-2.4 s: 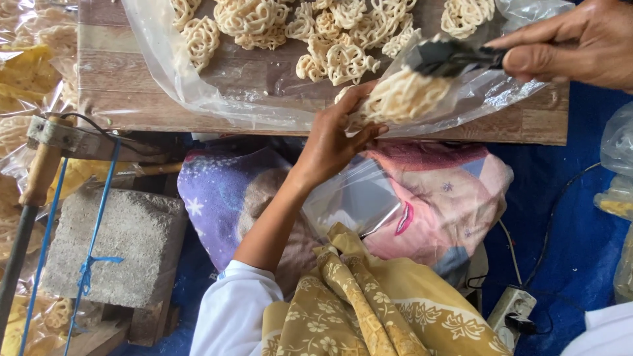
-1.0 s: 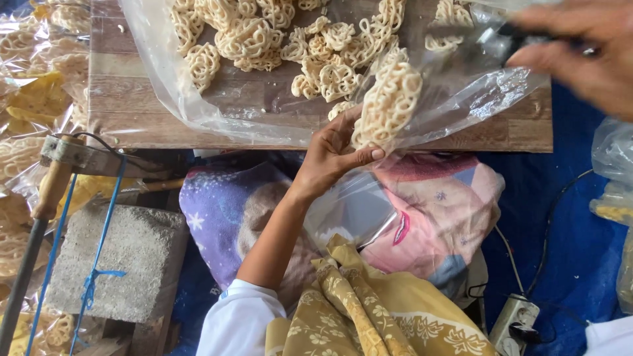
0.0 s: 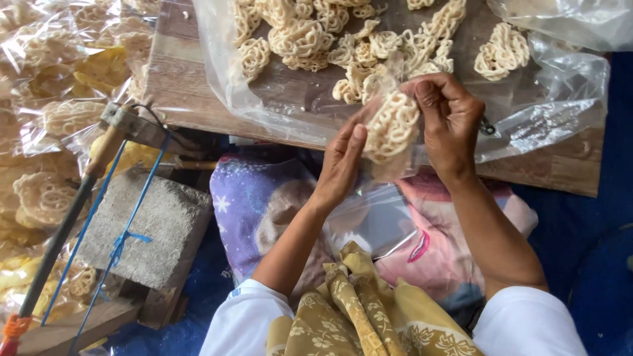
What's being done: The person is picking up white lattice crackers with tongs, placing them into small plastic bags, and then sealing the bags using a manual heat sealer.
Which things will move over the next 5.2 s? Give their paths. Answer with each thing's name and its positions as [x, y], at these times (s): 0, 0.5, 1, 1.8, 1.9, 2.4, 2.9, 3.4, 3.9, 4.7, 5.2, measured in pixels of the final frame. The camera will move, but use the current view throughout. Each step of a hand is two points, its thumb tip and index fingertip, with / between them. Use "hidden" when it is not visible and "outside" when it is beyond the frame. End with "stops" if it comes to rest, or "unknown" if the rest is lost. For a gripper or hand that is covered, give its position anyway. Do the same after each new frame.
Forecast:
small clear plastic bag: [391, 129] [299, 156] [171, 187] [99, 237] [98, 237] [98, 233] [121, 266] hidden hidden hidden hidden
small clear plastic bag: hidden hidden hidden hidden hidden hidden hidden hidden [346, 216] [386, 189] [388, 161]
white lattice cracker: [392, 125] [298, 149] [173, 190] [95, 235] [94, 235] [93, 231] [115, 265] hidden hidden hidden hidden
left hand: [364, 128]/[378, 103] [237, 122]/[249, 124] [131, 197]/[103, 184] [47, 267]/[55, 283] [47, 268]/[53, 284] [48, 267]/[53, 283] [140, 228]/[149, 222] [370, 230]/[372, 209] [376, 257]/[387, 239] [386, 206]/[393, 200] [359, 164]/[358, 166]
right hand: [419, 83]/[406, 85] [324, 92]/[332, 111] [192, 153]/[183, 133] [85, 188]/[90, 187] [83, 187]/[90, 185] [85, 185]/[91, 184] [103, 202]/[105, 201] [345, 126]/[310, 132] [509, 135]/[464, 142] [434, 149]/[427, 154] [427, 146]/[425, 150]

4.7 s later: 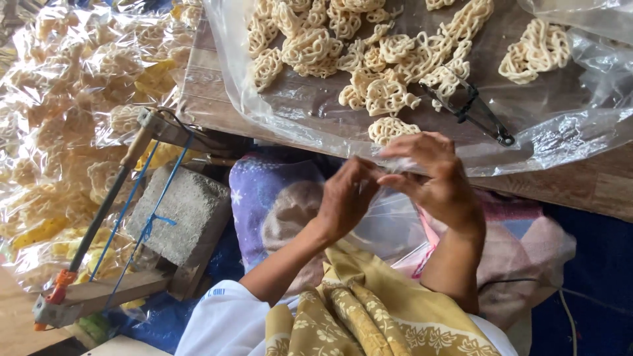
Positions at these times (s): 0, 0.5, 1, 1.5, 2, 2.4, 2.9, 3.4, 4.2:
black metal tongs: [470, 107] [470, 107] [448, 84] [311, 68] [333, 37] [347, 15] [388, 69] [391, 110] [337, 30]
small clear plastic bag: [388, 183] [390, 154] [264, 79] [243, 117] [248, 96] [279, 96] [301, 109] [338, 151] [279, 118]
white lattice cracker: hidden hidden hidden hidden [310, 27] [314, 22] [326, 73] [350, 138] [276, 108]
left hand: [394, 202]/[403, 197] [364, 158]/[364, 161] [250, 107]/[256, 97] [221, 114]/[231, 106] [230, 110]/[241, 103] [263, 110]/[279, 104] [282, 120]/[288, 110] [324, 154]/[336, 149] [275, 122]/[291, 109]
right hand: [425, 138]/[422, 144] [426, 137]/[427, 142] [449, 105]/[470, 72] [320, 89]/[318, 44] [352, 51]/[347, 24] [350, 46]/[349, 34] [403, 108]/[396, 68] [419, 126]/[400, 95] [354, 40]/[345, 18]

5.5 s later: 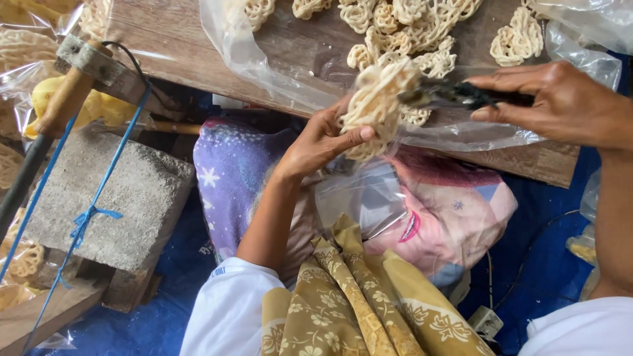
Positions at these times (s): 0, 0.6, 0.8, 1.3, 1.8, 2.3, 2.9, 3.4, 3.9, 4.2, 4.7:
black metal tongs: [453, 95] [422, 94] [431, 77] [389, 19] [405, 8] [482, 39] [482, 105] [550, 82] [474, 88] stops
small clear plastic bag: [371, 119] [368, 137] [370, 139] [313, 98] [321, 102] [345, 99] [381, 119] [390, 115] [414, 124] [367, 150] [217, 161]
white lattice cracker: [362, 133] [366, 149] [371, 151] [328, 108] [336, 118] [344, 104] [371, 126] [379, 124] [412, 146] [369, 163] [222, 167]
white lattice cracker: [384, 91] [366, 123] [367, 127] [294, 80] [306, 79] [353, 91] hidden hidden hidden hidden hidden
white lattice cracker: hidden hidden hidden hidden outside [404, 12] [402, 112] [399, 108] [415, 111] [367, 142] [216, 160]
left hand: [369, 136]/[374, 102] [368, 122]/[379, 111] [364, 114]/[382, 102] [285, 89]/[273, 46] [322, 111]/[301, 47] [359, 134]/[332, 57] [354, 143]/[360, 77] [380, 149]/[368, 75] [419, 159]/[394, 73] [339, 128]/[352, 104] [136, 163]/[126, 143]
right hand: [487, 122]/[472, 88] [457, 121]/[446, 92] [465, 102]/[453, 63] [409, 34]/outside [428, 18]/outside [491, 68]/[490, 15] [523, 123]/[503, 73] [545, 111]/[572, 47] [471, 91]/[448, 73] [393, 86]/[380, 100] [251, 107]/[238, 104]

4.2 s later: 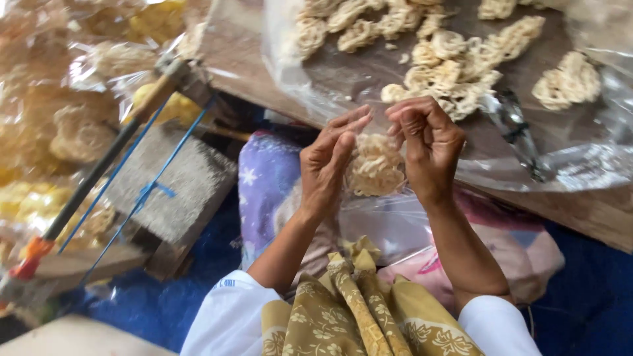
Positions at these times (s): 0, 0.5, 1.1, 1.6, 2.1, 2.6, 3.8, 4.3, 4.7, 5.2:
small clear plastic bag: [376, 160] [249, 152] [164, 168] [135, 177] [130, 179] [246, 234] hidden hidden hidden hidden
small clear plastic bag: hidden hidden hidden hidden hidden hidden hidden [383, 216] [434, 193] [480, 146]
white lattice cracker: [376, 172] [252, 158] [171, 173] [145, 183] [137, 183] [245, 236] hidden hidden hidden hidden
white lattice cracker: [376, 153] [249, 151] [158, 163] [129, 175] [124, 175] [243, 229] hidden hidden hidden hidden
left hand: [351, 136]/[367, 120] [189, 143]/[186, 127] [113, 182]/[105, 195] [79, 198]/[84, 216] [77, 202]/[80, 219] [164, 193]/[177, 199] [382, 262]/[391, 254] [406, 231]/[411, 228] [431, 196]/[429, 185] [438, 147]/[439, 143]
right hand: [403, 107]/[393, 120] [284, 113]/[274, 110] [164, 126]/[176, 121] [131, 129]/[136, 130] [123, 132]/[130, 134] [217, 211]/[219, 216] [455, 196]/[451, 187] [457, 184]/[447, 179] [464, 183]/[461, 184] [542, 152]/[531, 164]

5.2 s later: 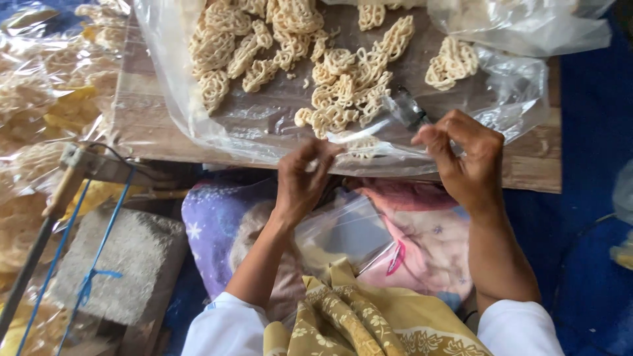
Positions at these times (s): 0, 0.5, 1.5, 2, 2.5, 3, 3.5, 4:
black metal tongs: [408, 109] [392, 65] [337, 36] [377, 56] [389, 102] [388, 88] [349, 61] [434, 85]
small clear plastic bag: [368, 138] [252, 116] [242, 113] [236, 111] [264, 147] [253, 135] [261, 151] [280, 162]
white lattice cracker: [295, 14] [295, 14] [259, 28] [259, 48] [228, 70] [228, 70] [210, 62] [276, 110]
left hand: [335, 150]/[335, 146] [233, 122]/[236, 116] [226, 123]/[239, 122] [227, 125]/[237, 120] [235, 132]/[239, 115] [230, 129]/[235, 119] [245, 133]/[255, 132] [274, 149]/[274, 138]
right hand: [418, 127]/[417, 141] [385, 85]/[400, 52] [346, 38]/[340, 20] [374, 63]/[370, 39] [385, 123]/[381, 93] [395, 107]/[391, 61] [359, 65]/[352, 46] [459, 91]/[426, 73]

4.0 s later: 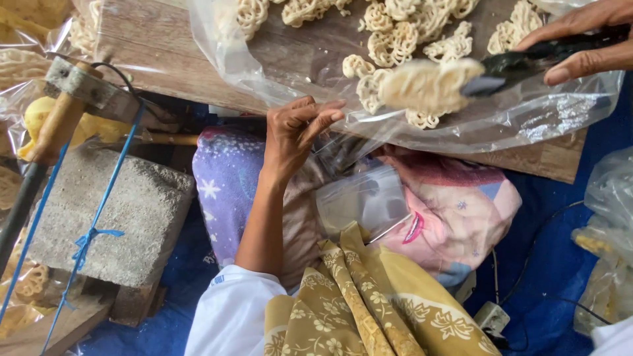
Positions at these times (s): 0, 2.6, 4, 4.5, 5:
black metal tongs: [524, 64] [470, 85] outside [482, 76] [448, 65]
small clear plastic bag: [346, 133] [376, 119] [329, 98] [370, 123] [360, 118]
white lattice cracker: [427, 86] [384, 126] [303, 90] [367, 137] [362, 157]
white lattice cracker: hidden hidden hidden [386, 91] [369, 88]
left hand: [342, 116]/[342, 101] [379, 144]/[368, 79] [352, 125]/[318, 51] [377, 151]/[366, 77] [343, 113]/[344, 60]
right hand: [556, 79]/[521, 49] [483, 113]/[477, 69] [439, 4]/outside [486, 104]/[472, 47] [450, 82]/[470, 52]

